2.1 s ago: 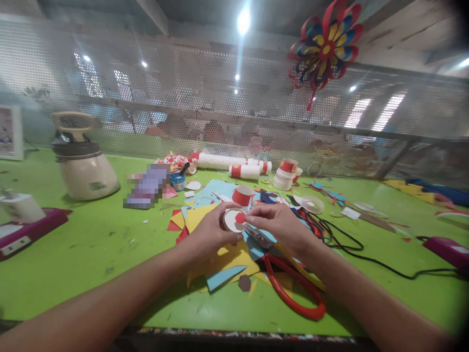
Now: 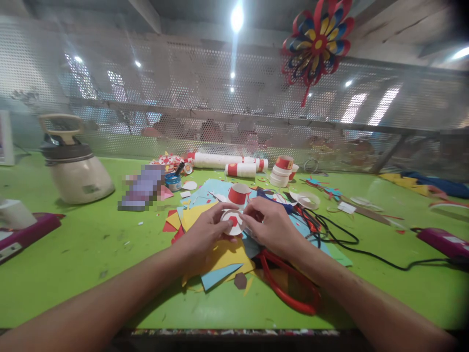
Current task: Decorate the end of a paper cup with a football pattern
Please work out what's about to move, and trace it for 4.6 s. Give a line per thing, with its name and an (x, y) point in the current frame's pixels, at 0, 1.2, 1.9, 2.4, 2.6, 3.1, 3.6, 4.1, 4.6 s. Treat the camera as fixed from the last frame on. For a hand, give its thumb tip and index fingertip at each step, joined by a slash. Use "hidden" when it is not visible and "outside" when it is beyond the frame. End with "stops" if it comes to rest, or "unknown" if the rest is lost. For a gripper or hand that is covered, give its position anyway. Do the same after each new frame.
short paper cup with white end: (232, 222) (229, 209) (229, 209) (228, 209) (228, 209) (228, 209) (231, 214) stops
red paper hexagon: (233, 221) (230, 209) (229, 209) (228, 209) (228, 209) (228, 209) (230, 214) (232, 218) (232, 218)
left hand: (239, 224)/(241, 211) (239, 225)/(229, 196) (238, 223)/(227, 196) (239, 223)/(228, 196) (238, 223)/(228, 196) (239, 224)/(228, 196) (241, 234)/(236, 201) (239, 234)/(240, 203) (229, 210)/(240, 202)
right hand: (244, 216)/(246, 223) (239, 222)/(229, 204) (237, 220)/(229, 206) (240, 216)/(232, 198) (235, 223)/(227, 201) (239, 218)/(235, 191) (247, 204)/(242, 193) (243, 209)/(235, 206) (242, 209)/(233, 210)

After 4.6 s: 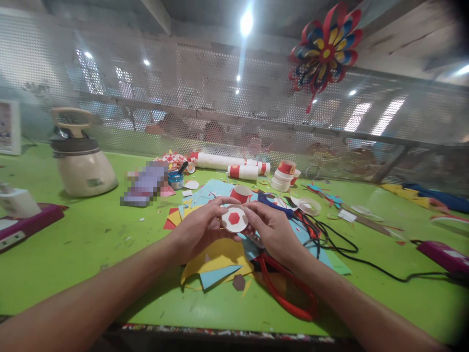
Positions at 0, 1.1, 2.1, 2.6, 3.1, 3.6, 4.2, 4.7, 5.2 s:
short paper cup with white end: (234, 218) (236, 221) (236, 226) stops
red paper hexagon: (234, 219) (235, 221) (237, 226) (235, 228) stops
left hand: (232, 211)/(242, 203) (231, 203)/(243, 206) (245, 225)/(239, 219) (244, 230)/(237, 223) (242, 229)/(238, 222) (234, 211)/(240, 221) (246, 225)/(237, 221) (243, 228)/(236, 224) (242, 236)/(238, 221)
right hand: (244, 210)/(235, 211) (245, 211)/(236, 214) (245, 215)/(235, 213) (243, 217)/(232, 218) (238, 219)/(233, 219) (239, 216)/(235, 220) (246, 205)/(241, 223) (239, 216)/(248, 234) (239, 215)/(245, 229)

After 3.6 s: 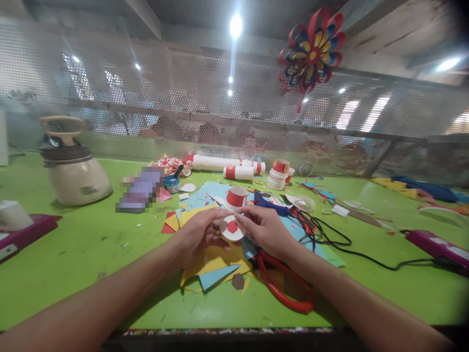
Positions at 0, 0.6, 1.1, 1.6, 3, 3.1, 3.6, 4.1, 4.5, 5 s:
short paper cup with white end: (232, 227) (232, 227) (230, 230) (231, 229) (229, 230) (229, 229) (228, 229) (227, 229) (233, 222) (193, 183)
red paper hexagon: (232, 227) (232, 228) (230, 231) (231, 229) (229, 230) (229, 229) (228, 231) (228, 230) (233, 223) (193, 183)
left hand: (230, 212)/(237, 221) (242, 225)/(234, 221) (239, 228)/(233, 225) (239, 236)/(235, 221) (241, 232)/(234, 221) (241, 235)/(234, 221) (239, 224)/(236, 223) (239, 221)/(235, 224) (244, 242)/(243, 210) (209, 189)/(198, 173)
right hand: (235, 216)/(232, 221) (242, 206)/(237, 224) (236, 216)/(245, 234) (236, 216)/(242, 229) (232, 217)/(241, 231) (232, 217)/(241, 231) (231, 217)/(239, 230) (230, 218)/(240, 231) (237, 210)/(243, 225) (260, 190)/(258, 190)

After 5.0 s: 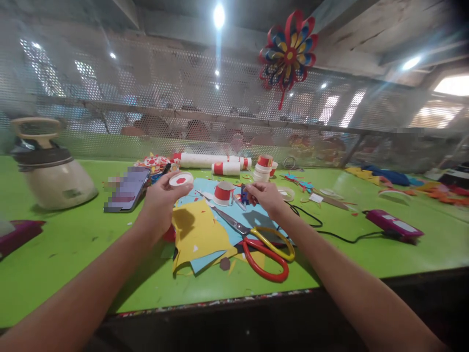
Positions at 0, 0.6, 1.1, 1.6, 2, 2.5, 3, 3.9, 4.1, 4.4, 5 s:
short paper cup with white end: (181, 181) (196, 193) (200, 196) (215, 216) (216, 221) (215, 220) (215, 221) (221, 230) stops
red paper hexagon: (181, 181) (196, 193) (200, 196) (216, 215) (216, 221) (215, 220) (215, 221) (221, 230) stops
translucent white pen: hidden hidden (251, 178) (271, 169) (256, 196) (242, 216) (262, 212) (263, 235) stops
left hand: (196, 186)/(185, 172) (209, 202)/(201, 185) (212, 205)/(209, 190) (223, 230)/(223, 209) (223, 234)/(225, 214) (219, 234)/(224, 214) (221, 235)/(225, 217) (228, 245)/(232, 227) (230, 245)/(232, 228) stops
right hand: (245, 185)/(243, 184) (233, 203)/(235, 197) (247, 180)/(248, 178) (287, 173)/(272, 168) (265, 182)/(258, 188) (234, 216)/(237, 224) (238, 222)/(241, 230) (232, 236)/(232, 237) stops

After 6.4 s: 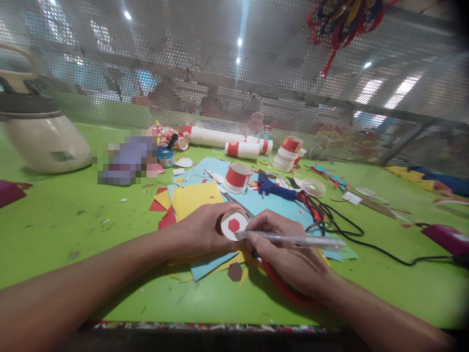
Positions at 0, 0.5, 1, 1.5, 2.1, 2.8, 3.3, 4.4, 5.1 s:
right hand: (247, 234)/(248, 238) (248, 237)/(249, 240) (249, 239)/(249, 243) (248, 239)/(248, 242) (248, 238)/(248, 241) (251, 239)/(249, 241) (252, 243)/(250, 247) (252, 238)/(249, 241) (253, 231)/(253, 235)

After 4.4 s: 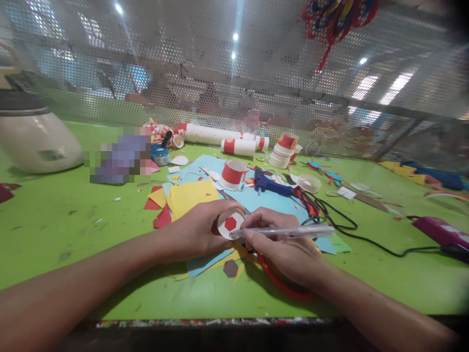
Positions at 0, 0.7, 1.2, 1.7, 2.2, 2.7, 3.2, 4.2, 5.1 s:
translucent white pen: (282, 233) (289, 228) (293, 226) (290, 228) (292, 228) (293, 226) (292, 224) (298, 230) (296, 230)
left hand: (245, 242)/(248, 226) (245, 242)/(249, 225) (241, 244)/(247, 217) (239, 248)/(247, 215) (243, 249)/(246, 216) (244, 249)/(247, 218) (243, 246)/(248, 215) (240, 238)/(244, 219) (241, 238)/(243, 223)
right hand: (247, 234)/(244, 237) (248, 227)/(248, 231) (257, 205)/(251, 206) (248, 217)/(247, 214) (248, 218)/(248, 214) (249, 215)/(250, 211) (255, 207)/(251, 200) (246, 228)/(247, 233) (244, 227)/(246, 233)

